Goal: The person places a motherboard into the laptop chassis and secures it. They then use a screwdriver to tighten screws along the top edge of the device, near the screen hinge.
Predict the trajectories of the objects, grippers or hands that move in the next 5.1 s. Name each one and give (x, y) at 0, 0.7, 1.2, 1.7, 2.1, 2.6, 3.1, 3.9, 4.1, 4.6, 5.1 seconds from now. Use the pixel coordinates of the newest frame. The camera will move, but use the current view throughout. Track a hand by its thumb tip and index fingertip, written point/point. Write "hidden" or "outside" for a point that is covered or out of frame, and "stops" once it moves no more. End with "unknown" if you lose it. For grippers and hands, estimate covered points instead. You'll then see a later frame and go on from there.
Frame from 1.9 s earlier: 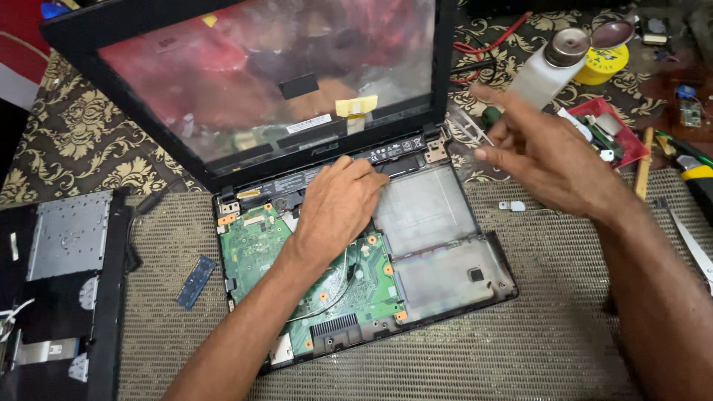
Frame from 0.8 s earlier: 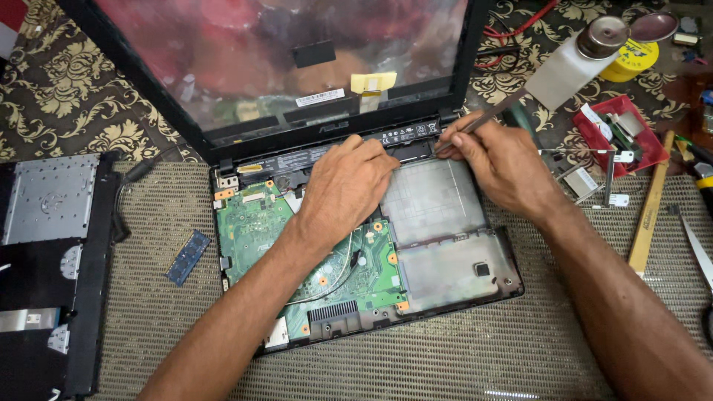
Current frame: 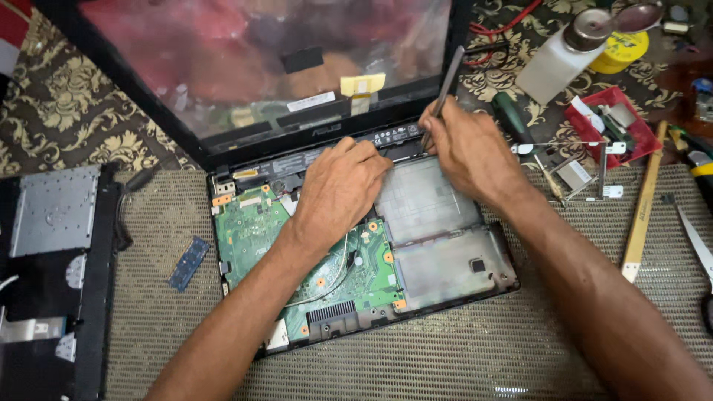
metal tweezers: (443, 95) (451, 104) (448, 108) (471, 100) (473, 99) (473, 100) (472, 106) (415, 130) (408, 136) stops
black and white antenna wires: (346, 239) (348, 238) (349, 236) (348, 235) (347, 237) (348, 237) (348, 236) (350, 229) (351, 223) (351, 222) (359, 223)
left hand: (385, 172)/(386, 173) (385, 175)/(386, 173) (387, 172)/(386, 172) (387, 171)/(392, 170) (387, 171)/(389, 171) (387, 171)/(390, 170) (387, 171)/(391, 170) (384, 170)/(385, 169) (359, 159)/(376, 154) (350, 189)/(361, 176) (359, 207)/(365, 196)
right hand: (429, 123)/(427, 127) (426, 130)/(422, 132) (428, 131)/(424, 128) (447, 123)/(439, 123) (445, 121)/(441, 124) (445, 123)/(439, 125) (451, 123)/(441, 120) (420, 173)/(406, 163) (416, 176)/(402, 168) (406, 177)/(393, 171) (411, 174)/(397, 169)

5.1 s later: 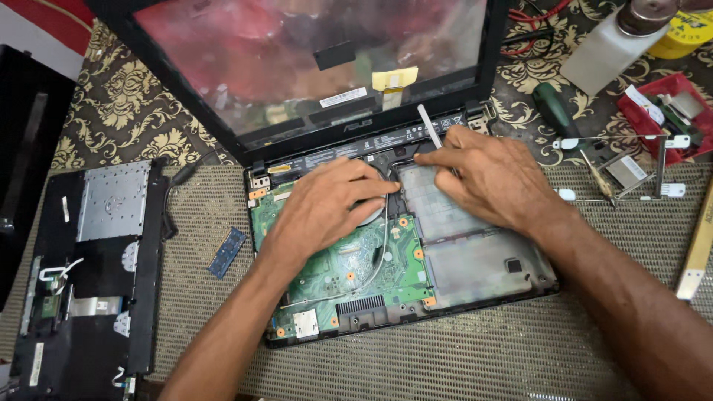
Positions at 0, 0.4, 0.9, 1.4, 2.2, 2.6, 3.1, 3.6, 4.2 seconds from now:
metal tweezers: (432, 134) (478, 113) (438, 193) (442, 188) (437, 205) (439, 203) (450, 187) (406, 187) (438, 176)
black and white antenna wires: (387, 221) (380, 218) (373, 222) (370, 223) (363, 209) (382, 218) (387, 216) (390, 226) (424, 216)
left hand: (386, 204)/(392, 193) (379, 198)/(390, 186) (384, 200)/(382, 184) (379, 197)/(378, 182) (379, 184)/(385, 171) (374, 182)/(386, 162) (380, 185)/(388, 164) (380, 185)/(388, 167) (383, 181)/(389, 177)
right hand: (440, 170)/(426, 165) (458, 158)/(509, 40) (411, 200)/(404, 197) (420, 192)/(405, 190) (410, 201)/(391, 200) (412, 198)/(396, 202) (421, 196)/(407, 196) (369, 217)/(407, 218) (416, 209)/(414, 190)

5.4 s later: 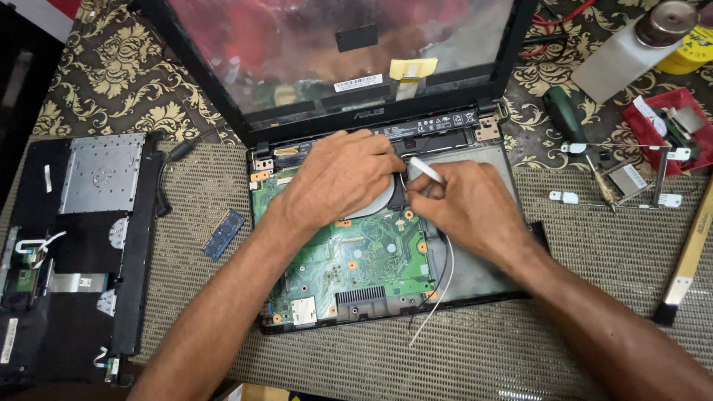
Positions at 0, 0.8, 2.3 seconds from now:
metal tweezers: (435, 176) (451, 164) (425, 182)
black and white antenna wires: (437, 225) (454, 222) (440, 232)
right hand: (411, 197)/(411, 198) (425, 189)/(424, 188) (409, 190)/(418, 199)

